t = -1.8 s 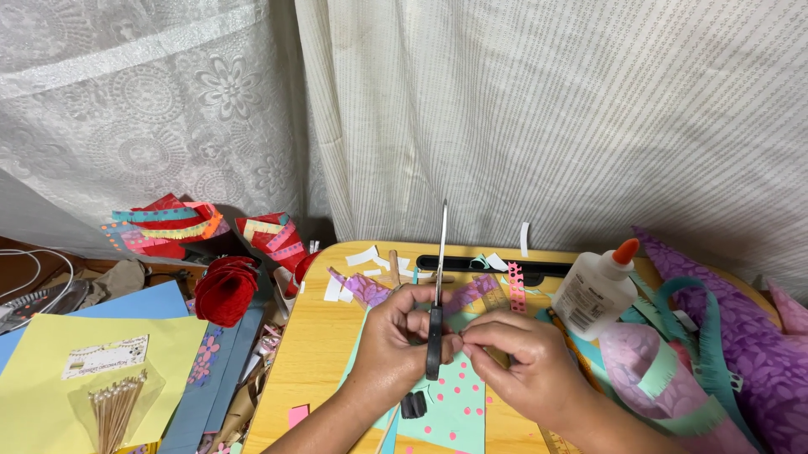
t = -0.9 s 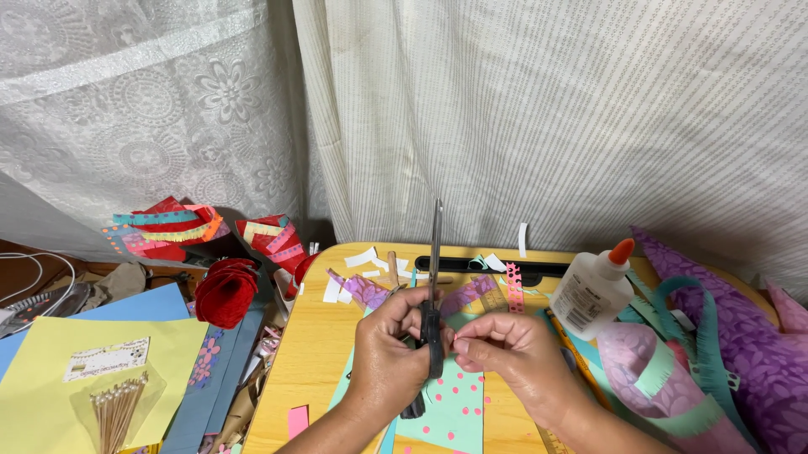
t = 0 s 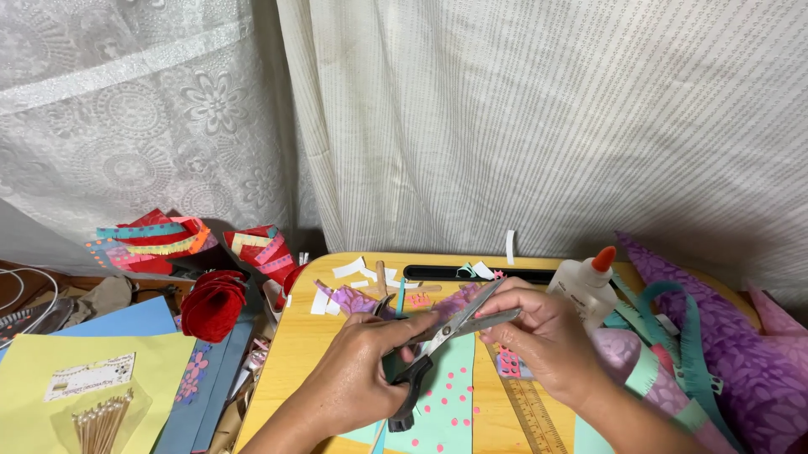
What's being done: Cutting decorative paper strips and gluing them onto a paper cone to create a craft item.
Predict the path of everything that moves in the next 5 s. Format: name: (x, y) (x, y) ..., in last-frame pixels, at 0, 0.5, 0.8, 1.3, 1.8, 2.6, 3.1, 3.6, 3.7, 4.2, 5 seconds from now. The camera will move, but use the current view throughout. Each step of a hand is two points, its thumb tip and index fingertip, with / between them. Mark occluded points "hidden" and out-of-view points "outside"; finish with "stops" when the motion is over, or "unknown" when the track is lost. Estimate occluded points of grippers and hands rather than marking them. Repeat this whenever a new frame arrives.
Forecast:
black-handled scissors: (443, 334) (446, 336) (447, 336) (445, 337) (411, 292) (405, 279) (405, 279) (407, 278) stops
left hand: (398, 383)/(444, 312) (399, 382)/(448, 321) (403, 383)/(447, 324) (397, 383)/(445, 322) (412, 343)/(411, 279) (399, 330)/(402, 269) (402, 324)/(406, 270) (401, 326)/(405, 271) (401, 326)/(405, 270) (406, 329)/(408, 274) (408, 329)/(411, 274)
right hand: (481, 336)/(476, 319) (487, 331)/(472, 322) (486, 332)/(471, 324) (495, 331)/(481, 328) (471, 353)/(468, 355) (436, 390)/(424, 385) (433, 392)/(428, 392) (434, 390)/(432, 392) (433, 396)/(431, 397) (437, 390)/(439, 393) (437, 390)/(435, 392)

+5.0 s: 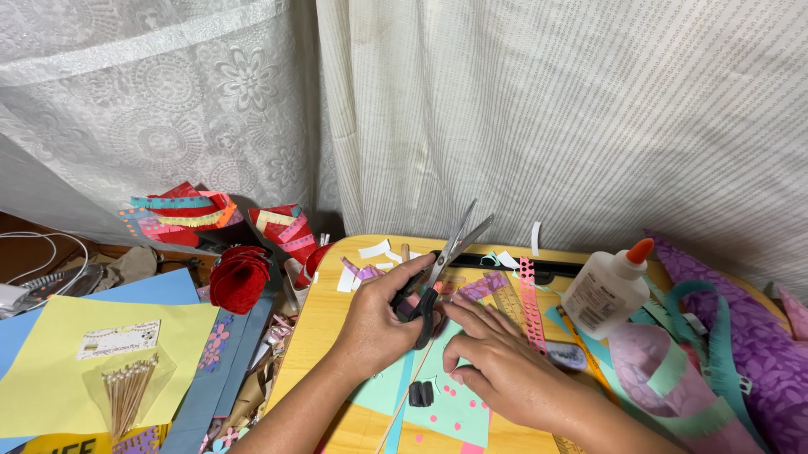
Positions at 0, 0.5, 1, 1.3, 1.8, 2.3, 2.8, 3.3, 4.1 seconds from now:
black-handled scissors: (438, 266) (437, 265) (450, 294) (450, 298) (452, 298) (450, 290) (451, 314) (455, 318) (457, 321)
left hand: (434, 311)/(438, 257) (439, 310)/(436, 257) (463, 337)/(461, 285) (466, 338)/(463, 286) (465, 333)/(461, 293) (463, 333)/(451, 290) (408, 351)/(456, 297) (401, 358)/(456, 299) (399, 360)/(459, 304)
right hand: (458, 372)/(456, 374) (460, 359)/(460, 368) (465, 334)/(464, 337) (465, 337)/(465, 339) (464, 341)/(467, 297) (465, 336)/(465, 336) (500, 306)/(488, 297) (508, 315)/(500, 303) (497, 316)/(497, 311)

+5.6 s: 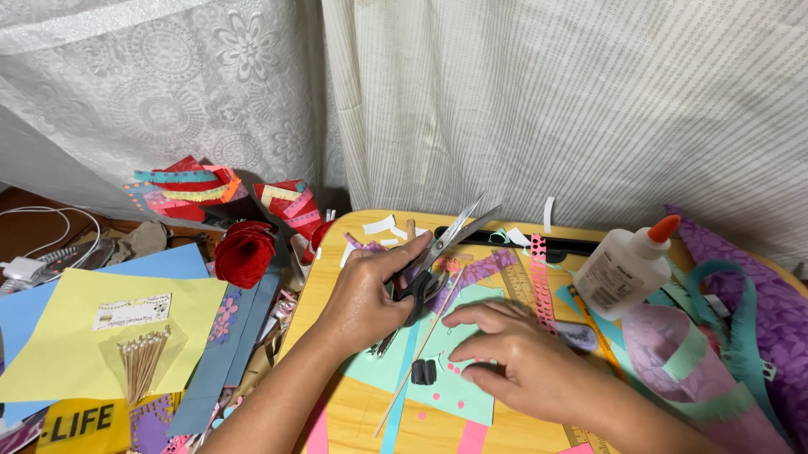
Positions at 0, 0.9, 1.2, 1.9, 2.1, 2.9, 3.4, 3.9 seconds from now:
black-handled scissors: (434, 250) (438, 250) (438, 250) (438, 251) (438, 250) (448, 275) stops
left hand: (403, 295)/(432, 237) (405, 294)/(436, 238) (405, 295)/(437, 239) (405, 296)/(436, 238) (405, 295)/(434, 239) (409, 318)/(447, 253) (438, 328)/(450, 253) (445, 323)/(443, 250)
right hand: (467, 372)/(454, 367) (462, 373)/(458, 373) (463, 372)/(465, 376) (474, 371)/(470, 381) (476, 368)/(472, 375) (527, 379)/(506, 381) (474, 383)/(469, 381) (468, 379)/(467, 384)

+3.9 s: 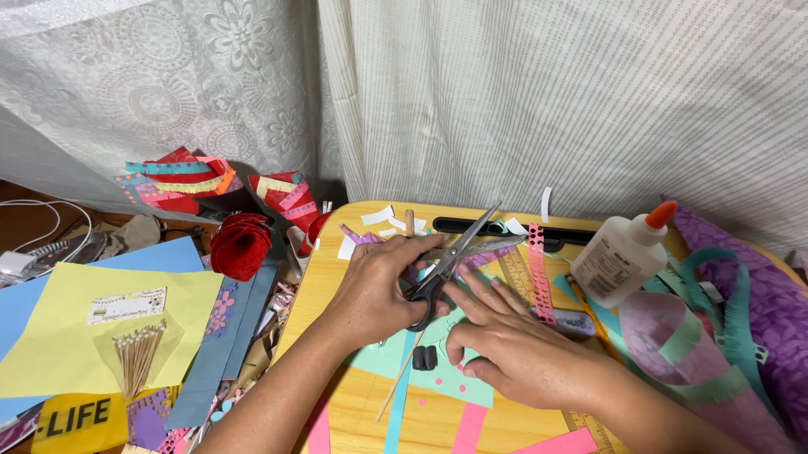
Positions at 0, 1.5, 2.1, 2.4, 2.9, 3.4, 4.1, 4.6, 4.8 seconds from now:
black-handled scissors: (444, 264) (451, 267) (451, 267) (447, 260) (442, 258) (446, 253) (448, 278) (447, 290) (452, 273)
left hand: (444, 311)/(443, 239) (446, 323)/(454, 246) (444, 321)/(455, 246) (439, 310)/(437, 230) (408, 299)/(409, 265) (409, 289)/(405, 274) (410, 305)/(414, 292) (409, 301)/(422, 294) (420, 299)/(420, 287)
right hand: (467, 366)/(466, 370) (478, 384)/(456, 366) (484, 375)/(490, 385) (483, 387)/(487, 384) (562, 321)/(552, 315) (518, 347)/(485, 339) (541, 349)/(549, 348) (673, 335)/(660, 321) (714, 355)/(704, 319)

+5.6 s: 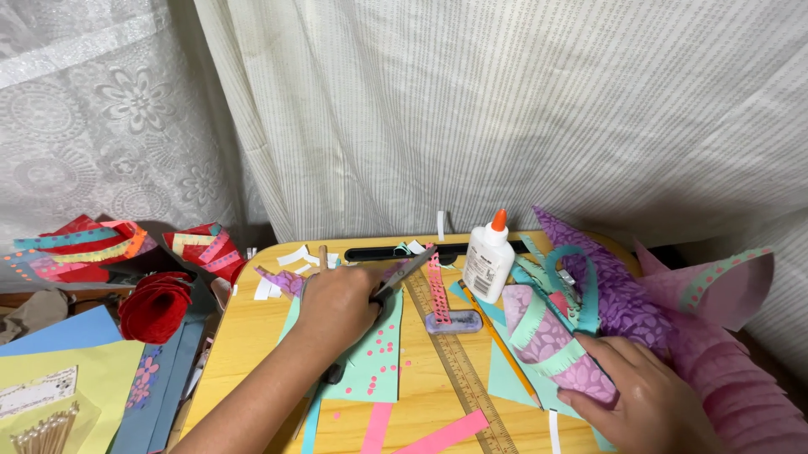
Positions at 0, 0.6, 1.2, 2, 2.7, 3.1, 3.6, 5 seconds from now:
black-handled scissors: (389, 282) (304, 262) (281, 291) (232, 306) stops
white glue bottle with orange cap: (489, 261) (489, 261) (489, 261) (489, 261) (419, 250) (315, 223) (308, 235) (317, 244)
pink paper cone with mint fringe strips: (559, 348) (554, 347) (578, 337) (569, 327) (542, 321) (430, 292) (409, 305) (394, 311)
left hand: (359, 304)/(360, 302) (283, 279)/(283, 276) (264, 319)/(260, 314) (469, 198)/(466, 229) (410, 242)/(404, 228) (336, 244)/(329, 219) (342, 266)/(317, 244) (350, 274)/(322, 255)
right hand: (566, 396)/(578, 334) (574, 395)/(572, 325) (600, 369)/(589, 311) (585, 347)/(555, 322) (570, 350)/(544, 292) (423, 342)/(418, 313) (403, 325)/(389, 299) (410, 301)/(386, 288)

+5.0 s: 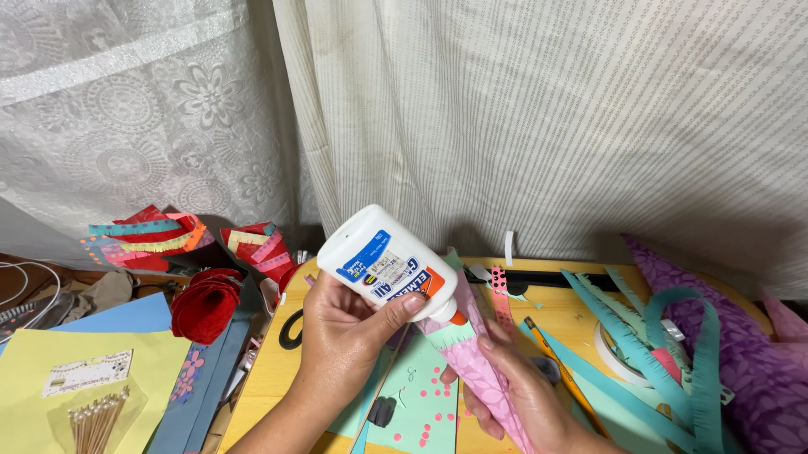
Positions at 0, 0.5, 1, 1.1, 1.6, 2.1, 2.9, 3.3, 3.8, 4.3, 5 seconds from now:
white glue bottle with orange cap: (389, 266) (393, 267) (392, 271) (392, 271) (392, 272) (390, 270) (385, 269) (383, 269) (370, 262) (362, 259) (380, 269)
left hand: (419, 301)/(388, 276) (421, 304)/(390, 275) (422, 306)/(391, 275) (422, 305)/(393, 278) (422, 307)/(392, 276) (420, 308)/(390, 277) (415, 305)/(385, 276) (415, 307)/(384, 274) (397, 292)/(370, 268) (391, 288)/(363, 264) (412, 306)/(377, 282)
right hand: (480, 337)/(449, 315) (478, 335)/(452, 295) (475, 336)/(461, 290) (475, 334)/(459, 293) (473, 339)/(460, 290) (473, 338)/(457, 296) (479, 336)/(450, 325) (478, 336)/(451, 318) (478, 336)/(449, 327) (494, 333)/(446, 374) (479, 342)/(444, 371)

